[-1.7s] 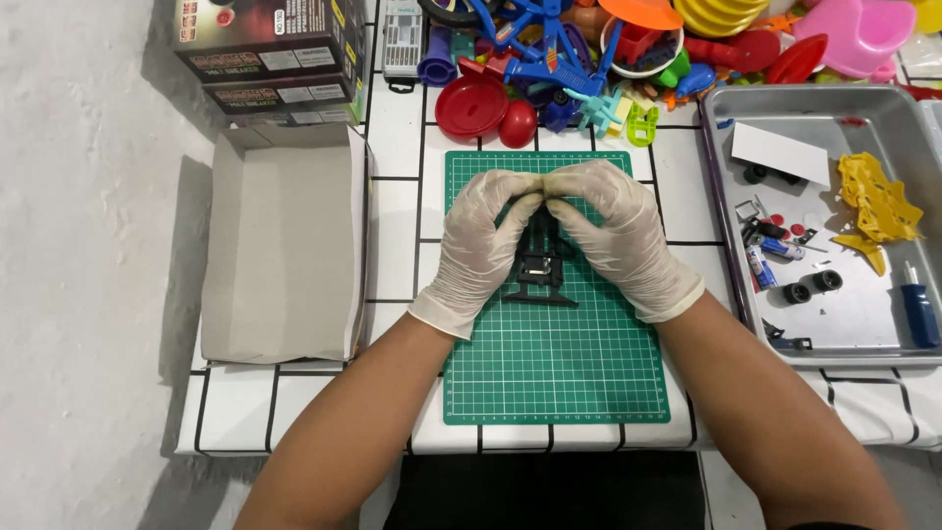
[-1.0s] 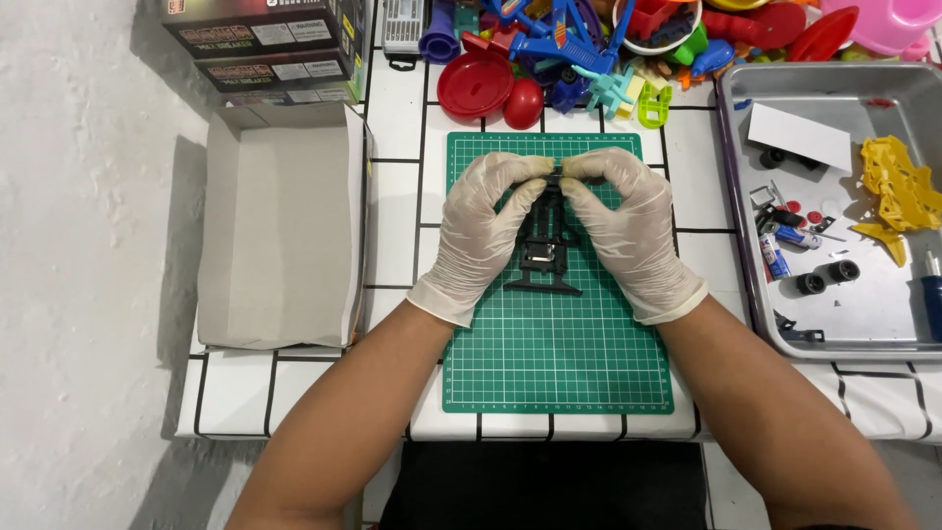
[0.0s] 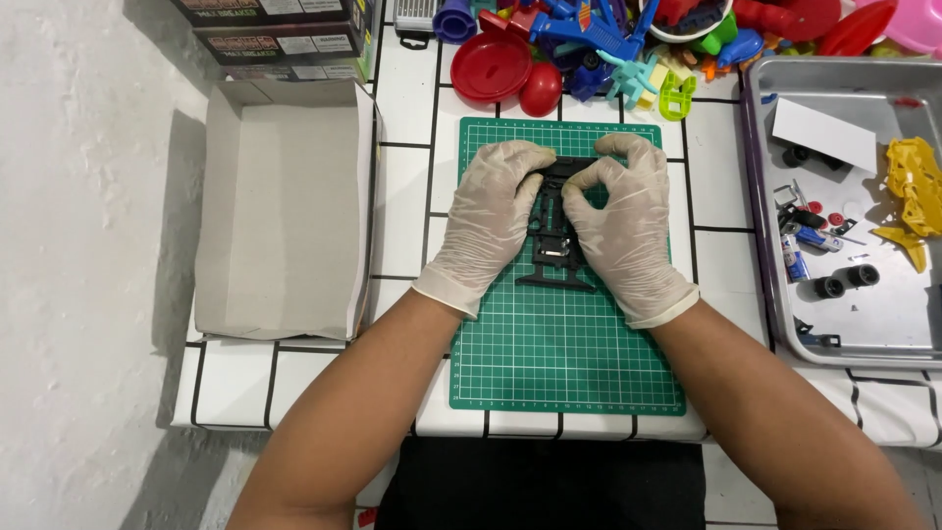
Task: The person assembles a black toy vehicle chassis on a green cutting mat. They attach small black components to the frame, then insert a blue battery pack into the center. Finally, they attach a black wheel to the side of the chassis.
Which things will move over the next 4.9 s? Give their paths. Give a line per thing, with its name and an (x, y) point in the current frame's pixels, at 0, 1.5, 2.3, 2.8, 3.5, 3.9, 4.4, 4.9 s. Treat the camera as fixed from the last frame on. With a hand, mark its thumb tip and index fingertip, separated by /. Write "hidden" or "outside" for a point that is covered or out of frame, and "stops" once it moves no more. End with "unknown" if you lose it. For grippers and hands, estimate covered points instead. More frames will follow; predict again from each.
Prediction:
left hand: (542, 174)/(556, 158) (552, 183)/(561, 176) (538, 170)/(551, 152) (535, 182)/(562, 142) stops
right hand: (573, 186)/(582, 192) (577, 181)/(582, 174) (630, 159)/(621, 145) (635, 156)/(626, 143) (631, 153)/(619, 146) (625, 157)/(615, 150) (624, 161)/(613, 157) (628, 165)/(615, 160)

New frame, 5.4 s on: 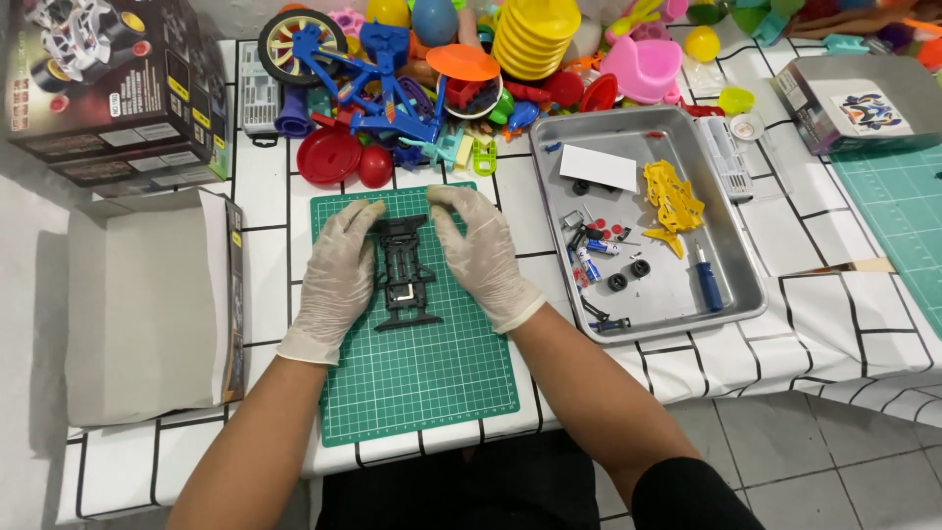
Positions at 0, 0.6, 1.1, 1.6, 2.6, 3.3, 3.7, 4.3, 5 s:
small black plastic cover piece: (609, 188) (609, 188) (609, 188) (611, 178) (386, 252) (371, 235) (370, 237) (371, 239) (385, 237)
left hand: (365, 240)/(382, 205) (362, 242)/(379, 207) (367, 242)/(379, 209) (368, 243)/(379, 211) (390, 260)/(379, 228) (364, 228)/(358, 233) (356, 229)/(361, 230) (359, 231)/(367, 229) (376, 242)/(375, 233)
right hand: (433, 206)/(424, 194) (656, 238)/(609, 190) (620, 200)/(612, 187) (606, 189)/(608, 180) (407, 246)/(400, 231) (385, 246)/(376, 209) (396, 234)/(387, 215) (394, 231)/(390, 228) (407, 244)/(402, 222)

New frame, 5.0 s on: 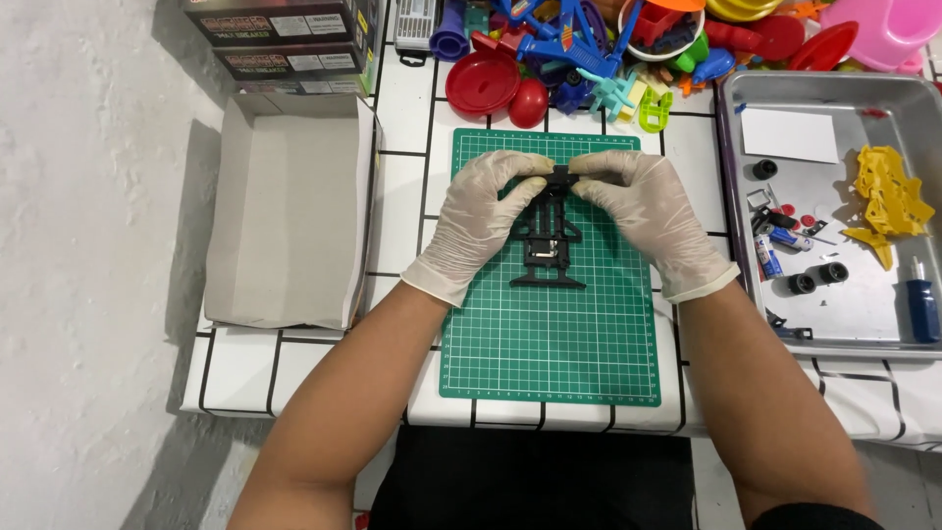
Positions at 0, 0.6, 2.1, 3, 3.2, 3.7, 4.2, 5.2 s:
black toy car chassis: (548, 231) (546, 230) (548, 228) (551, 227) (552, 229) (547, 220) (549, 212) (550, 213)
small black plastic cover piece: (561, 175) (550, 174) (546, 176) (545, 181) (547, 181) (550, 173) (558, 157) (556, 155)
left hand: (549, 179)/(550, 169) (536, 184)/(541, 176) (530, 181)/(539, 170) (530, 182)/(523, 182) (533, 185)/(523, 188) (536, 171)/(533, 168) (551, 154)/(547, 149) (547, 156)/(543, 149)

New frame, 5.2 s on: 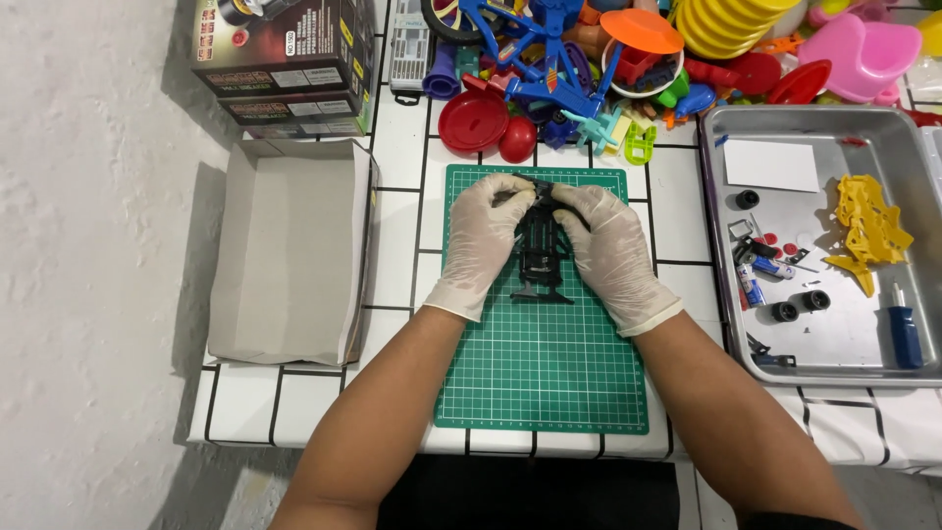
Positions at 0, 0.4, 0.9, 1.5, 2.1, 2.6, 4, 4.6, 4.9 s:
black toy car chassis: (540, 244) (534, 246) (537, 247) (536, 247) (535, 242) (541, 235) (554, 225) (565, 214) (562, 213)
left hand: (534, 194)/(531, 187) (530, 194)/(527, 187) (529, 194)/(524, 186) (533, 192)/(530, 186) (533, 195)/(528, 187) (534, 191)/(519, 180) (553, 204)/(543, 191) (551, 207)/(545, 181) (556, 211)/(547, 188)
right hand: (555, 212)/(551, 192) (550, 211)/(554, 190) (550, 208)/(557, 185) (553, 206)/(560, 192) (553, 209)/(563, 190) (560, 199)/(576, 181) (568, 209)/(574, 196) (583, 205)/(590, 189) (579, 200)/(581, 185)

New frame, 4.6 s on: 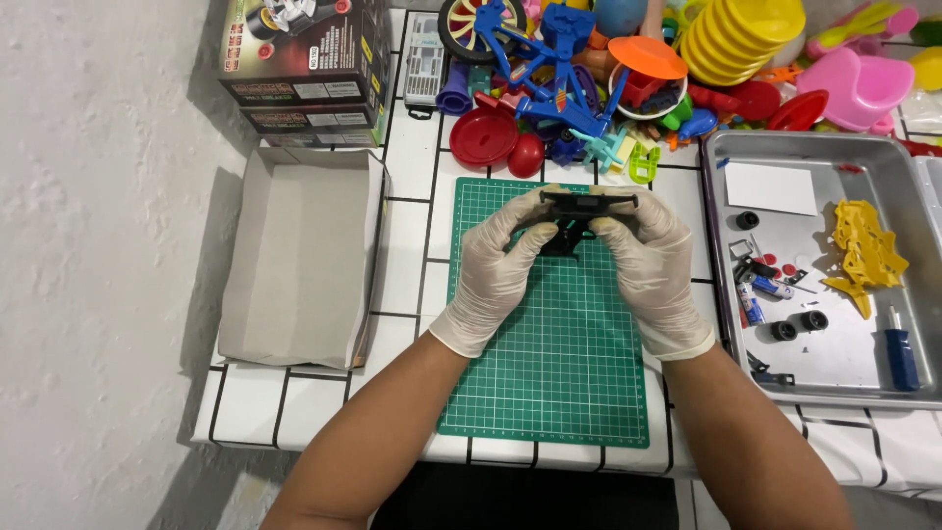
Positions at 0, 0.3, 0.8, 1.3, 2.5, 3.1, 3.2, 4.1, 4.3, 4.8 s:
black toy car chassis: (571, 228) (568, 227) (554, 249) (543, 244) (555, 263) (557, 265) (559, 265) (547, 262) (542, 262) (534, 267)
left hand: (558, 221)/(553, 196) (563, 225)/(554, 203) (540, 216)/(540, 211) (524, 201)/(528, 208) (545, 208)/(538, 226) (556, 213)/(542, 234) (556, 213)/(544, 233) (545, 207)/(535, 227) (547, 209)/(535, 229) (553, 216)/(538, 238)
right hand: (589, 220)/(595, 205) (585, 215)/(587, 201) (589, 216)/(576, 206) (594, 203)/(582, 204) (548, 241)/(551, 198) (559, 238)/(555, 212) (563, 234)/(558, 212) (566, 232)/(553, 224) (566, 234)/(555, 226) (565, 243)/(554, 235)

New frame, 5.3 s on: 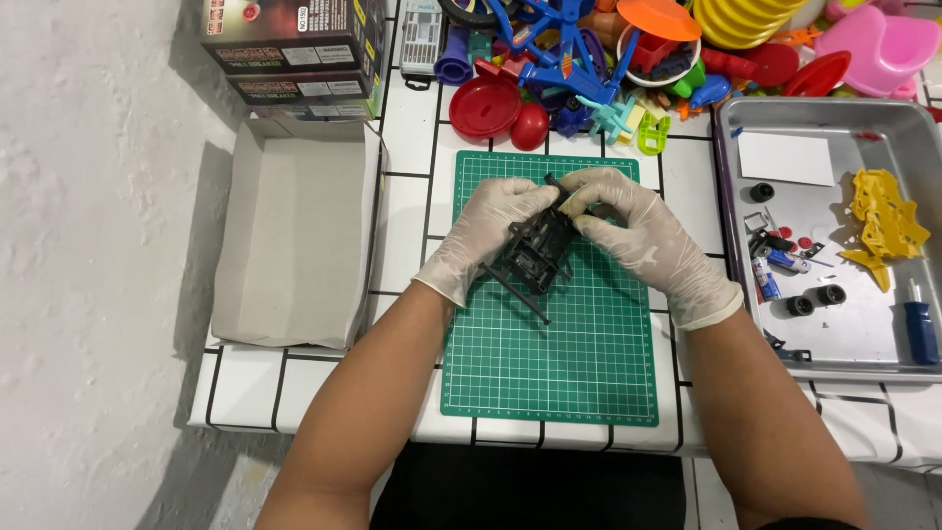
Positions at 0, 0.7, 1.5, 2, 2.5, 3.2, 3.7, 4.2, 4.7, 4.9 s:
black toy car chassis: (539, 246) (539, 245) (553, 247) (557, 254) (557, 261) stops
left hand: (561, 196)/(540, 219) (558, 195)/(542, 216) (559, 190)/(546, 209) (553, 203)/(542, 211) (550, 216)/(533, 216) (535, 195)/(534, 192) (537, 201)/(537, 194) (535, 195)/(535, 179) (556, 201)/(546, 171) (584, 210)/(554, 147)
right hand: (572, 220)/(565, 211) (570, 218)/(568, 202) (586, 211)/(564, 192) (577, 223)/(565, 196) (571, 229)/(560, 206) (591, 184)/(579, 173) (596, 186)/(588, 182) (605, 177)/(613, 209) (597, 190)/(615, 224) (590, 198)/(608, 230)

